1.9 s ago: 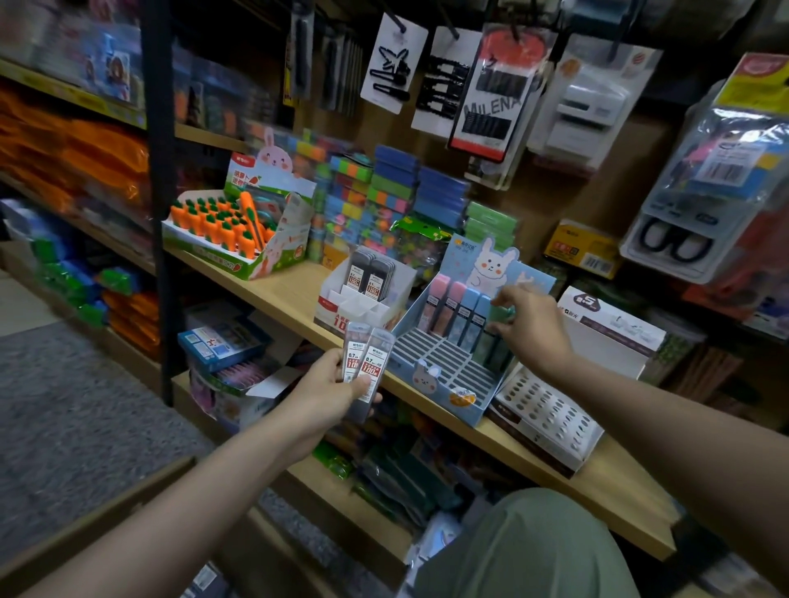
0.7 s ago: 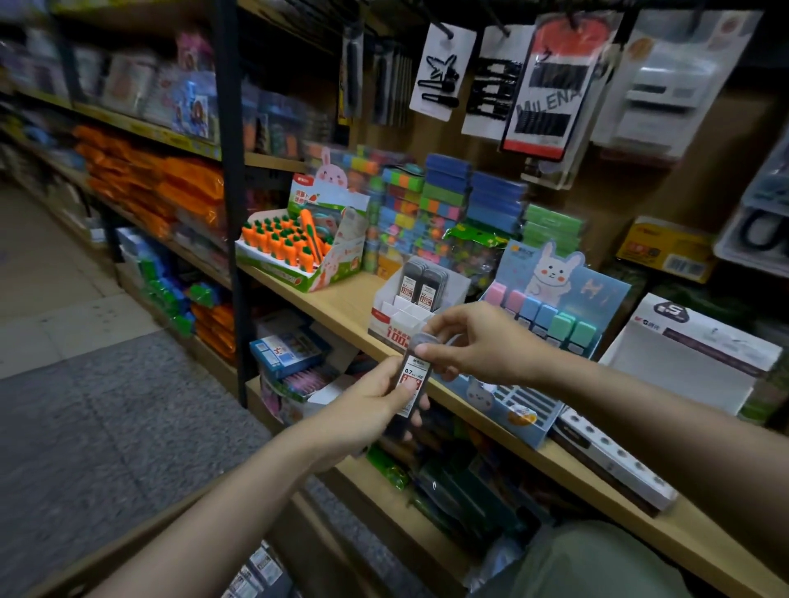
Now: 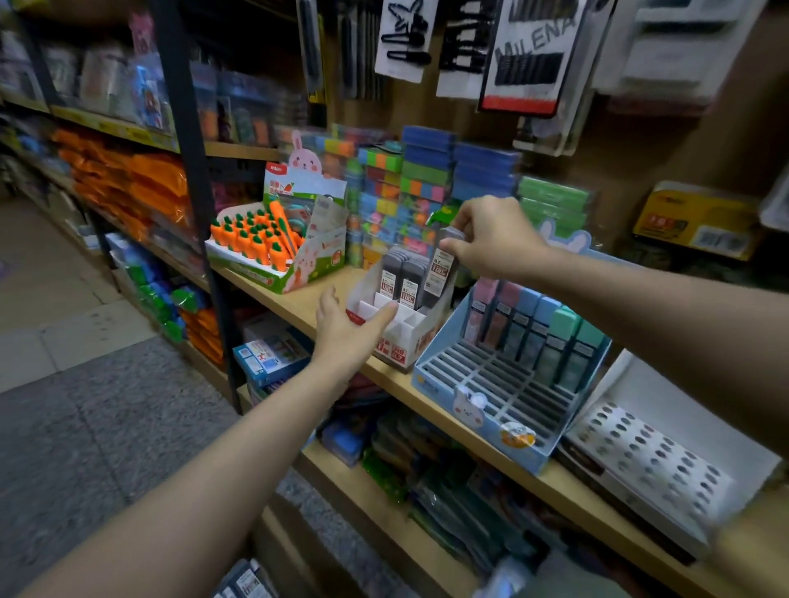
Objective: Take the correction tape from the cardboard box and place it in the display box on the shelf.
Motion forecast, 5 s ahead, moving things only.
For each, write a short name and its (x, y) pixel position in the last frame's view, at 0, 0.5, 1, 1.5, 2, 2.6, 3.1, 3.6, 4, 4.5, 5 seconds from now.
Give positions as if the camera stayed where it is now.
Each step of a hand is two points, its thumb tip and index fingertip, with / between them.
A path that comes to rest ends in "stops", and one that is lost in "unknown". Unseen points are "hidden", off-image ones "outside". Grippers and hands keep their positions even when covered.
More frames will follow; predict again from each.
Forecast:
pair of grey cases with white labels: (439, 270) (436, 288) (437, 294) (426, 300) stops
grey case with white label: hidden hidden hidden hidden hidden outside outside outside outside (327, 444) (424, 426)
slim light blue case: hidden hidden hidden outside outside outside outside outside outside (392, 419) (594, 325)
left hand: (395, 299)/(332, 278) (392, 307)/(353, 293) (389, 302)/(347, 291) outside outside outside outside outside outside (323, 464)/(326, 385) (427, 435)/(407, 369)
right hand: (437, 239)/(457, 235) (428, 268)/(440, 254) (440, 263)/(451, 265) (257, 592)/(244, 584) outside outside outside outside outside (381, 415)/(407, 358) (599, 291)/(621, 264)

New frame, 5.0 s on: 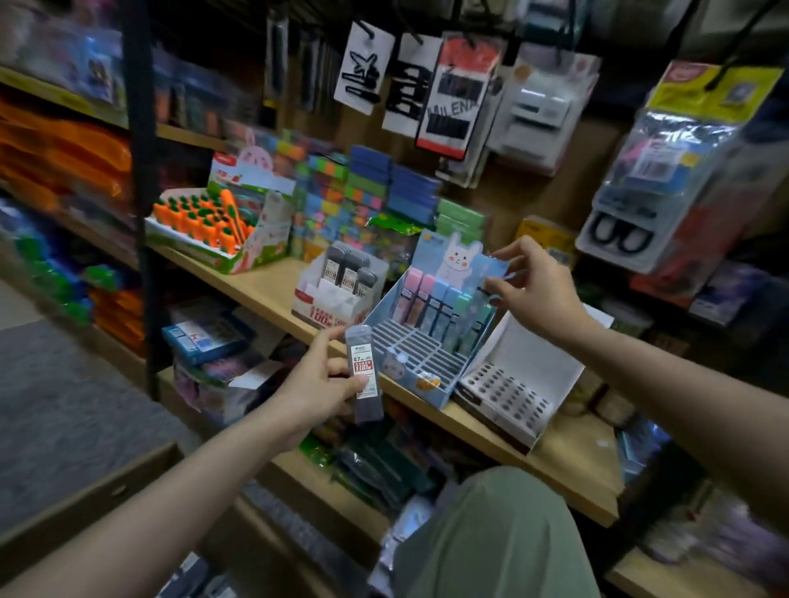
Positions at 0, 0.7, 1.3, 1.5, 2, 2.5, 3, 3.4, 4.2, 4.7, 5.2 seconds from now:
grey case with white label: (364, 372) (345, 357) (350, 366) (351, 368) (358, 396) (346, 390) (345, 378) (346, 351) (372, 276) (370, 284) (367, 286)
slim light blue case: (481, 302) (443, 314) (444, 318) (438, 322) stops
left hand: (367, 376)/(355, 328) (348, 360)/(336, 332) (351, 370)/(343, 343) (353, 371)/(345, 342) (359, 402)/(355, 369) (347, 396)/(343, 365) (345, 384)/(344, 350) (344, 357)/(350, 330) (334, 332)/(336, 283) (326, 337)/(335, 285) (325, 337)/(335, 285)
right hand: (484, 279)/(498, 262) (434, 289)/(443, 273) (430, 294)/(441, 273) (446, 348)/(453, 330) (467, 414)/(466, 371) (392, 364)/(396, 352) (405, 357)/(401, 330) (345, 326)/(344, 304) (372, 260)/(376, 247) (365, 273)/(373, 257) (360, 280)/(373, 260)

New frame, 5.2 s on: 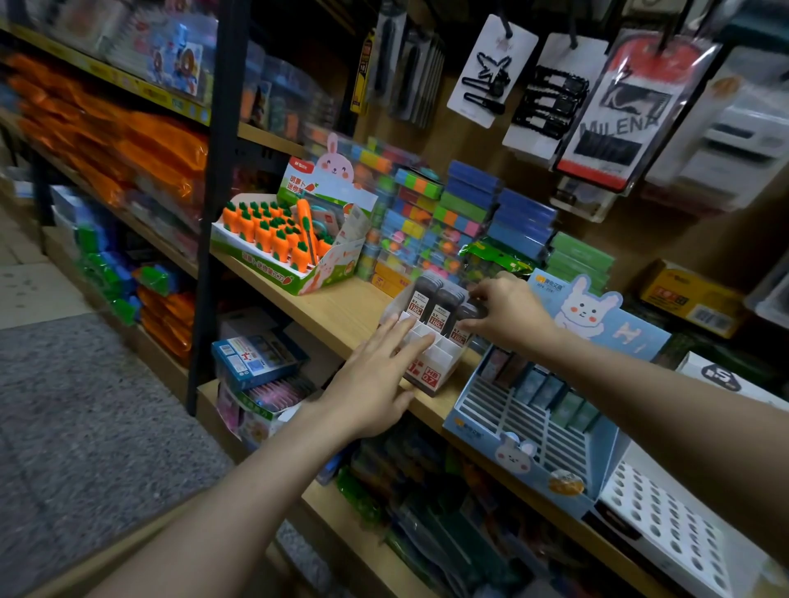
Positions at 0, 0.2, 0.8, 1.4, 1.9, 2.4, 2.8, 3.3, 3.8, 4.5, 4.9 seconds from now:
slim light blue case: hidden hidden hidden hidden outside outside outside outside outside (426, 457) (440, 410)
grey case with white label: hidden hidden hidden hidden outside outside outside outside outside (510, 413) (515, 295)
left hand: (414, 388)/(431, 326) (413, 389)/(430, 327) (410, 390)/(430, 327) (332, 538)/(339, 522) outside outside outside outside outside (433, 457)/(428, 399) (448, 410)/(450, 353)
right hand: (455, 320)/(469, 296) (456, 321)/(468, 299) (465, 313)/(474, 296) (376, 476)/(364, 472) outside outside outside outside outside/(162, 584) (517, 403)/(542, 369) (525, 281)/(554, 253)

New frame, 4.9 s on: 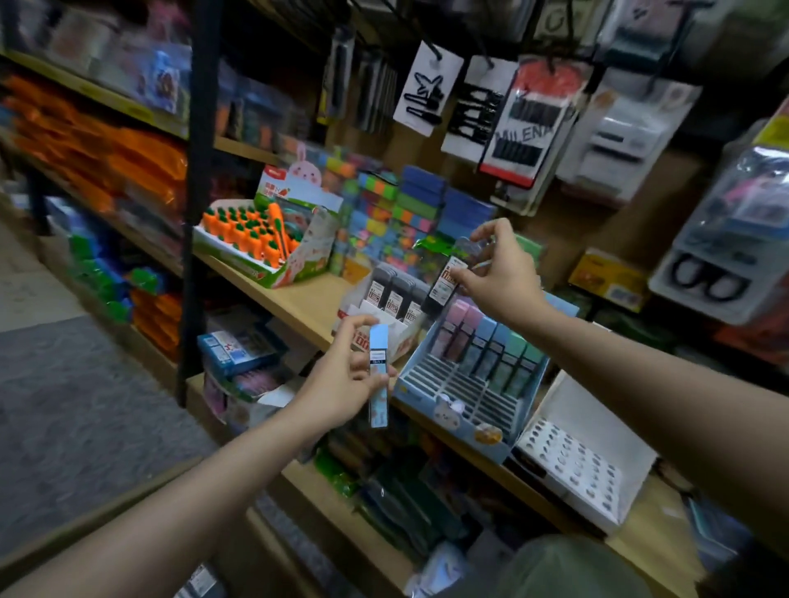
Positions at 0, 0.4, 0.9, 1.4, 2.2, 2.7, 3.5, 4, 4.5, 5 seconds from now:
slim light blue case: (378, 375) (357, 347) (366, 356) (485, 346) (481, 344) (474, 352) stops
grey case with white label: (448, 280) (417, 290) (413, 312) stops
left hand: (387, 375)/(384, 327) (368, 346)/(355, 300) (376, 355)/(370, 307) (440, 409)/(444, 375) (406, 427)/(432, 377) (405, 428)/(432, 376) outside outside outside outside
right hand: (451, 267)/(472, 242) (418, 281)/(430, 259) (415, 286)/(421, 282) (495, 322)/(505, 296) (499, 328)/(508, 322) (500, 338)/(511, 332) outside outside outside/(143, 597) outside/(165, 592)

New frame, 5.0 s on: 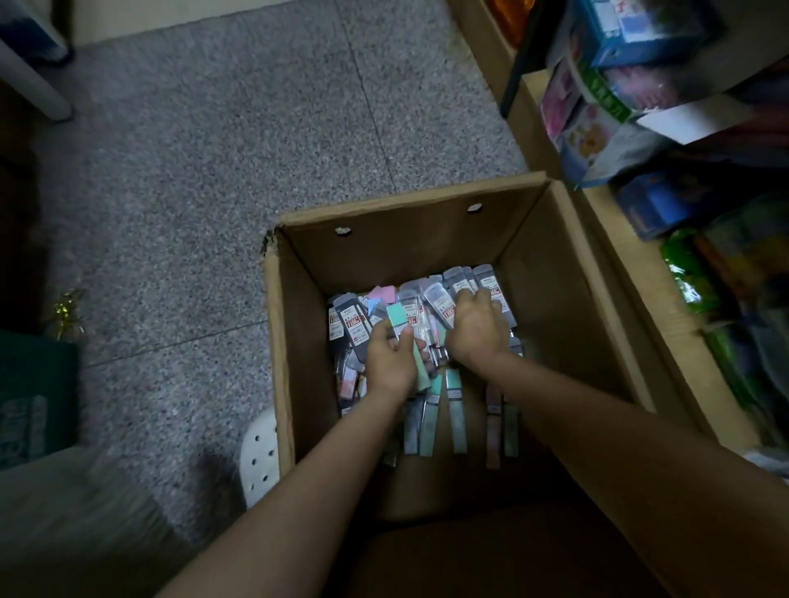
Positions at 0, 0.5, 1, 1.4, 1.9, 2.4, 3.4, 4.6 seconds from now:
slim mint green case: (407, 344) (592, 176) hidden hidden outside outside hidden hidden
grey case with white label: (443, 306) (649, 220) hidden hidden hidden outside hidden hidden
left hand: (406, 328)/(407, 329) (590, 168)/(628, 116) unknown
right hand: (454, 334)/(464, 298) (601, 256)/(629, 167) unknown

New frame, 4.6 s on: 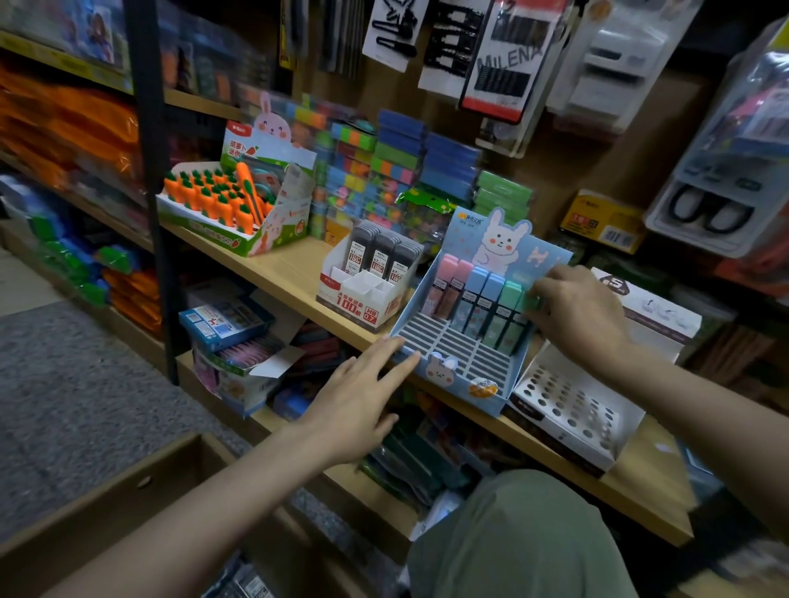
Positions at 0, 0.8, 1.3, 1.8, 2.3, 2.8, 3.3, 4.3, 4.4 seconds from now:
grey case with white label: hidden hidden outside outside outside outside outside (385, 368) (379, 368)
slim mint green case: hidden hidden outside outside outside outside outside (536, 308) (528, 303)
left hand: (401, 411)/(420, 345) (251, 499)/(251, 495) outside outside outside outside outside (394, 369)/(384, 314) (386, 369)/(382, 331)
right hand: (529, 310)/(536, 298) (278, 461)/(266, 452) outside/(172, 597) outside outside outside outside/(196, 558) (516, 285)/(546, 256) (521, 296)/(543, 267)

